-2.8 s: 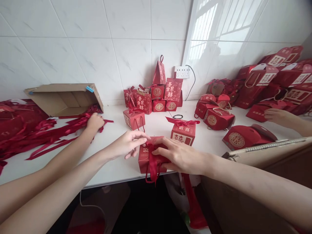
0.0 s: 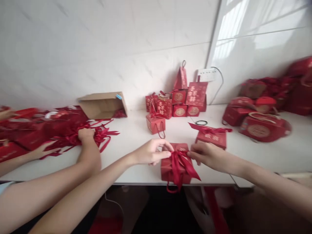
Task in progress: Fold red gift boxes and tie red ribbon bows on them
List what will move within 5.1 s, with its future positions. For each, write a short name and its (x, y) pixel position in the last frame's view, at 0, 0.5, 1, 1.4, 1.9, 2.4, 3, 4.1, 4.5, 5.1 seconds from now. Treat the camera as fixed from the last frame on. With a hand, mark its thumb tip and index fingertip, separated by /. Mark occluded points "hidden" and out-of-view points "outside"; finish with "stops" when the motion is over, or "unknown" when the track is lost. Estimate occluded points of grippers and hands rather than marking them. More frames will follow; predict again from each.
red gift box with ribbon bow: (176, 164) (176, 163) (177, 163) (177, 163) (178, 163) (176, 166) (178, 164) (179, 159) (180, 159) (182, 158)
left hand: (173, 154)/(172, 153) (171, 145)/(159, 152) (171, 149)/(159, 157) (171, 145)/(159, 155) (168, 149)/(158, 157) (170, 149)/(160, 160) (165, 151)/(160, 161) (177, 154)/(177, 154) (176, 155)/(178, 156) (177, 155)/(178, 158)
right hand: (186, 153)/(197, 163) (186, 148)/(196, 160) (187, 152)/(195, 161) (186, 153)/(193, 162) (187, 156)/(194, 163) (184, 157)/(197, 161) (187, 155)/(196, 159) (178, 182)/(187, 190) (175, 182)/(185, 191) (169, 184)/(177, 191)

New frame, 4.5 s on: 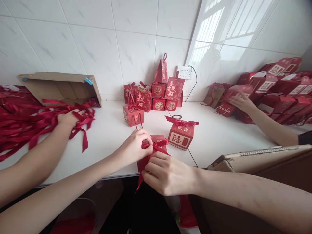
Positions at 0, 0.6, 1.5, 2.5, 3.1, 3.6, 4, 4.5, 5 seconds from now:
left hand: (150, 146)/(151, 147) (151, 146)/(151, 149) (152, 146)/(152, 149) (150, 140)/(148, 139) (147, 136)/(140, 144) (142, 139)/(137, 149) (140, 142)/(137, 151) (152, 137)/(154, 138) (157, 145)/(156, 146)
right hand: (146, 171)/(154, 179) (139, 174)/(147, 180) (137, 184)/(146, 187) (158, 140)/(168, 146) (158, 142)/(170, 147) (161, 143)/(171, 149) (161, 144)/(175, 145) (167, 150)/(179, 156) (180, 175)/(192, 190)

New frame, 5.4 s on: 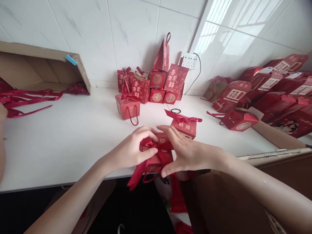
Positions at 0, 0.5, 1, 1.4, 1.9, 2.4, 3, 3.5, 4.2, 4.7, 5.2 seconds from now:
red gift box with ribbon bow: (157, 155) (156, 145) (185, 128) (277, 142) outside outside outside outside (282, 207) hidden hidden
red gift box with ribbon bow: (184, 127) (184, 127) (184, 127) (184, 127) (184, 127) (184, 127) (184, 127) (184, 127) (184, 127) (184, 127) (178, 130)
left hand: (157, 149)/(158, 143) (135, 138)/(141, 126) (176, 160)/(179, 173) (229, 167)/(229, 182) (274, 216)/(294, 226) (283, 222)/(277, 223) (283, 223)/(279, 226) (283, 222)/(278, 224) (281, 218)/(284, 228) outside/(297, 225) (166, 142)/(170, 140)
right hand: (161, 173)/(156, 132) (165, 161)/(157, 125) (187, 147)/(235, 123) unknown

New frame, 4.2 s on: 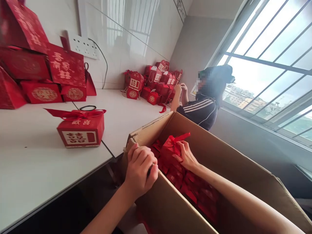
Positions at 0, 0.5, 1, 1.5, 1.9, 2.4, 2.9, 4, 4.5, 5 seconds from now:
red gift box with ribbon bow: (81, 129) (81, 129) (82, 135) (53, 150) (62, 157) (52, 157) (55, 164) (50, 171) (48, 170) (57, 165)
left hand: (154, 163)/(157, 167) (156, 175)/(158, 161) (48, 160)/(52, 155) outside/(19, 132) (15, 143)/(27, 130) (2, 143)/(26, 137) (30, 151)/(35, 149) (32, 158)/(42, 154) (38, 150)/(46, 151) (45, 149)/(51, 150)
right hand: (172, 154)/(176, 143) (162, 143)/(165, 142) (71, 136)/(79, 115) (66, 116)/(74, 122) (59, 130)/(74, 129) (58, 140)/(74, 142) (57, 146)/(72, 145) unknown

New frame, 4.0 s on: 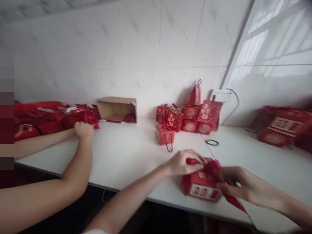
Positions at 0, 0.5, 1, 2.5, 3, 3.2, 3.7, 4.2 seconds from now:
red gift box with ribbon bow: (202, 181) (203, 178) (206, 178) (225, 169) (211, 183) (209, 181) (219, 187) (219, 182)
left hand: (206, 169)/(207, 169) (206, 165)/(207, 167) (209, 166)/(209, 168) (213, 166)/(210, 168) (218, 173)/(213, 172) (217, 174)/(213, 173) (217, 173)/(213, 170) (201, 159)/(189, 169)

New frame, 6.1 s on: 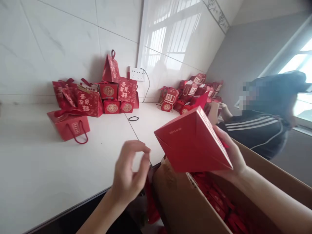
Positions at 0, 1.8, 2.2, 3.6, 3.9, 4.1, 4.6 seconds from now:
red gift box with ribbon bow: (70, 124) (70, 124) (69, 128) (109, 159) (108, 160) (107, 159) (105, 161)
left hand: (144, 153)/(148, 152) (175, 173)/(181, 162) (73, 119)/(46, 111) (97, 142)/(90, 147) (102, 139)/(90, 148) (101, 139)/(90, 149) (100, 142)/(87, 152)

